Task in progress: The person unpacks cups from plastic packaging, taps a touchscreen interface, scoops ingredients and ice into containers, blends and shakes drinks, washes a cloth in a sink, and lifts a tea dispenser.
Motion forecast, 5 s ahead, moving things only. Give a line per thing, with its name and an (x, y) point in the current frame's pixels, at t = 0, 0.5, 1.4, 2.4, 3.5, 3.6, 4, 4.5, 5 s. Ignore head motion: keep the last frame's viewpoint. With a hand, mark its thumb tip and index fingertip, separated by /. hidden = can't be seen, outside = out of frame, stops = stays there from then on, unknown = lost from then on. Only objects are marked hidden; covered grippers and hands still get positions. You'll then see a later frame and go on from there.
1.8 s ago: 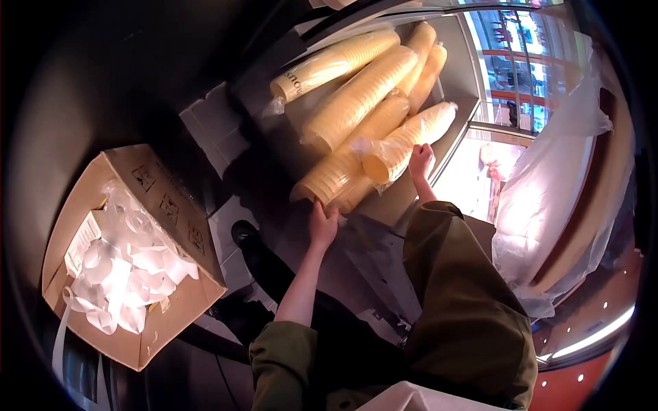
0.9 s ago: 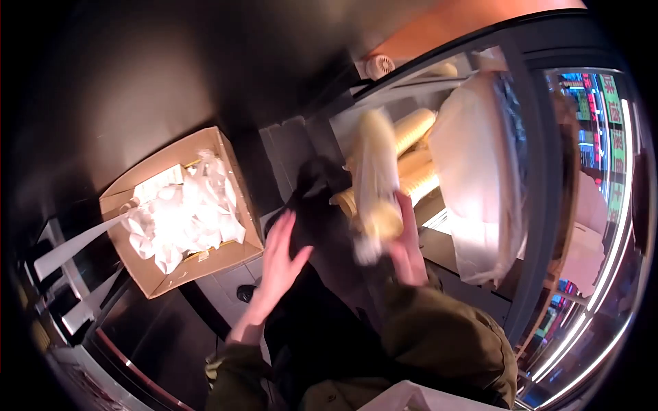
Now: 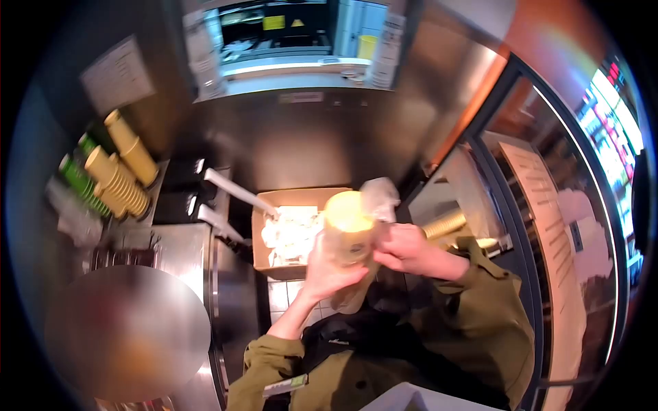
stack of yellow paper cups: (350, 241) (346, 246) (362, 268) (357, 270) (388, 284) (394, 291) (397, 287) (312, 193) (116, 60)
clear plastic cup sleeve: (355, 234) (339, 246) (365, 265) (351, 255) (250, 205) (266, 208) (310, 210) (302, 188) (302, 188)
left hand: (368, 276)/(348, 226) (341, 271)/(299, 213) (304, 267)/(298, 267) (343, 250)/(347, 242) (155, 199)/(148, 196) (192, 192)/(186, 190) (276, 208)/(261, 210) (286, 189)/(260, 170) (66, 126)/(74, 125)
right hand: (376, 256)/(377, 248) (368, 232)/(366, 237) (391, 268)/(401, 277) (392, 262)/(403, 221) (422, 271)/(415, 269) (429, 259)/(418, 258) (425, 256)/(414, 255) (384, 198)/(372, 193) (142, 17)/(146, 11)

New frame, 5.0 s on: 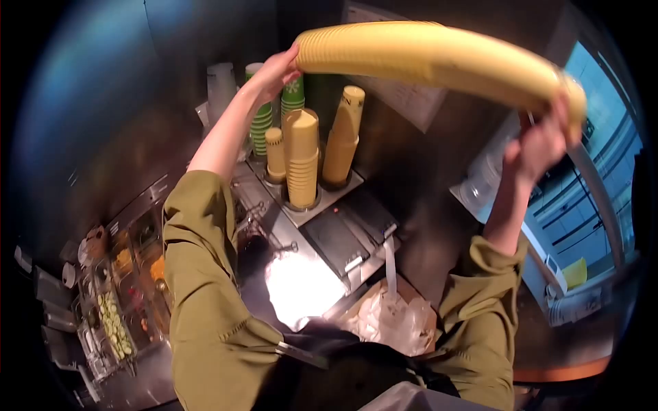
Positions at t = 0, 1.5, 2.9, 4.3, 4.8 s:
stack of yellow paper cups: (442, 58) (308, 89) (308, 89) hidden hidden
left hand: (296, 45)/(307, 53) (222, 355)/(219, 345) outside unknown
right hand: (563, 105)/(561, 94) (266, 67)/(255, 57) unknown

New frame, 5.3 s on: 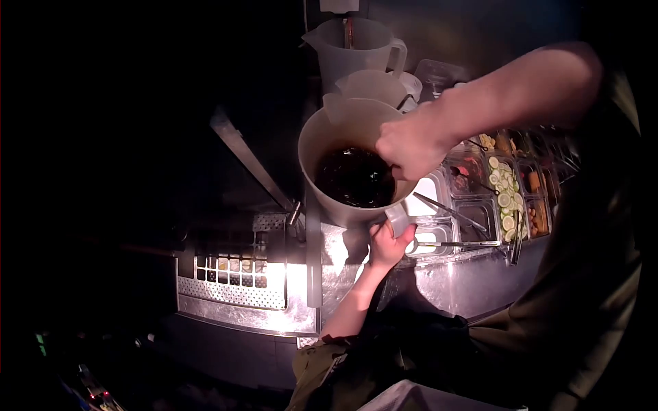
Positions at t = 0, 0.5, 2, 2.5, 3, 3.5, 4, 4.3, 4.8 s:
long dark stirring utensil: hidden hidden hidden (378, 147) (369, 152) (359, 157) (374, 168) (383, 174) (376, 174)
left hand: (414, 227)/(405, 222) (414, 229)/(406, 221) (414, 221)/(398, 220) (415, 222)/(408, 217) (418, 233)/(402, 236) (401, 256)/(378, 257) (399, 243)/(390, 237) (400, 247)/(390, 245) (397, 243)/(385, 246)
right hand: (402, 169)/(410, 160) (374, 154)/(375, 152) (363, 177)/(373, 174) (405, 136)/(407, 133) (376, 172)/(377, 163) (396, 133)/(391, 125) (386, 185)/(390, 172) (392, 168)/(403, 169) (387, 179)/(389, 170)

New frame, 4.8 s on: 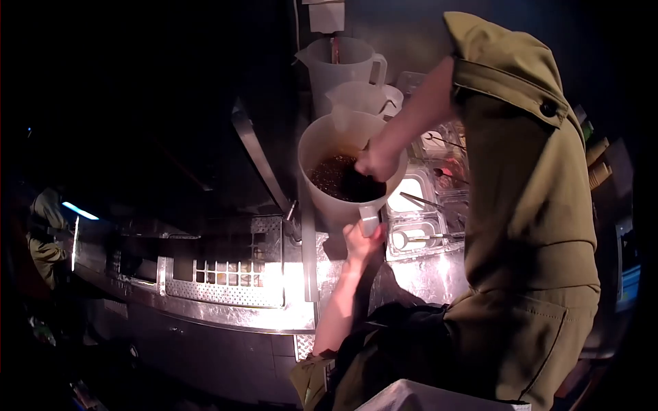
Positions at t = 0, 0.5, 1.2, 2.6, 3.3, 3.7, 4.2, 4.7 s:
left hand: (385, 225)/(374, 229) (386, 225)/(374, 231) (392, 200)/(382, 197) (204, 391)/(205, 390) (202, 373)/(206, 374) (57, 349)/(53, 340) unknown
right hand: (373, 174)/(375, 166) (362, 145)/(356, 136) (410, 144)/(407, 130) (74, 333)/(47, 313) unknown

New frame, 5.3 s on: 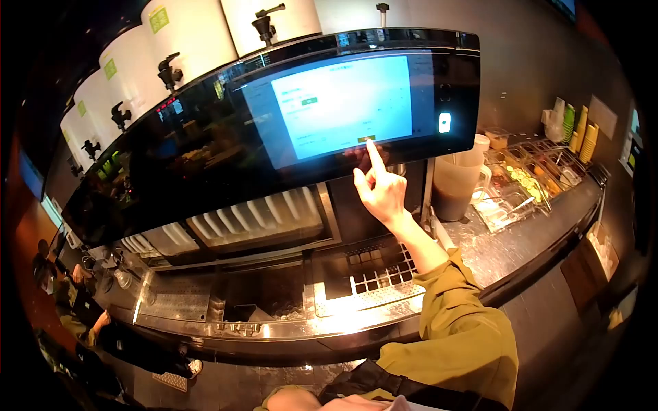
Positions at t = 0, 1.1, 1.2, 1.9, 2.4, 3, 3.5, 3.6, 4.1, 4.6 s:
left hand: outside outside outside outside outside outside outside outside (292, 358)/(291, 352) (269, 394)/(275, 377)
right hand: (358, 173)/(373, 140) (299, 142)/(316, 103) (304, 150)/(321, 111) (360, 176)/(380, 144) (358, 169)/(372, 136) (317, 158)/(331, 122) (364, 190)/(373, 165) (345, 228)/(349, 218) (333, 300)/(336, 298) (294, 403)/(282, 397)

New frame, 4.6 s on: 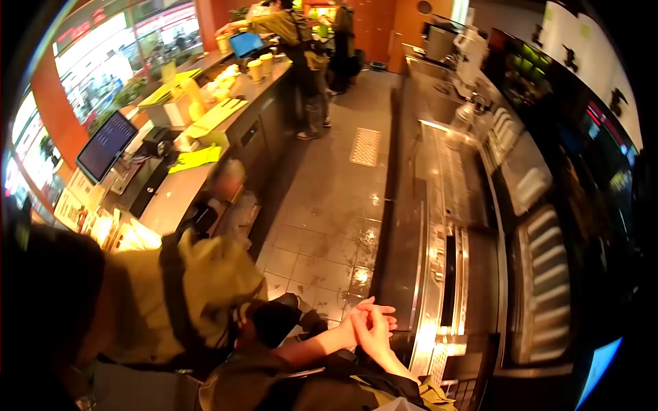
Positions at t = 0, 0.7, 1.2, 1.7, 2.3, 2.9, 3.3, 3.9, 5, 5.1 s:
left hand: (374, 298)/(393, 310) (282, 158)/(301, 158) (262, 115)/(271, 113) (261, 91)/(269, 91) (259, 80)/(252, 81) (253, 79)/(249, 80) (253, 81)/(249, 82) (252, 82)/(251, 84) (232, 43)/(232, 42) (235, 37)/(235, 34)
right hand: (356, 320)/(365, 308) (282, 174)/(283, 161) (270, 110)/(268, 108) (261, 92)/(261, 92) (274, 70)/(272, 71) (250, 47)/(250, 46) (249, 51)/(248, 50) (267, 64)/(270, 65) stops

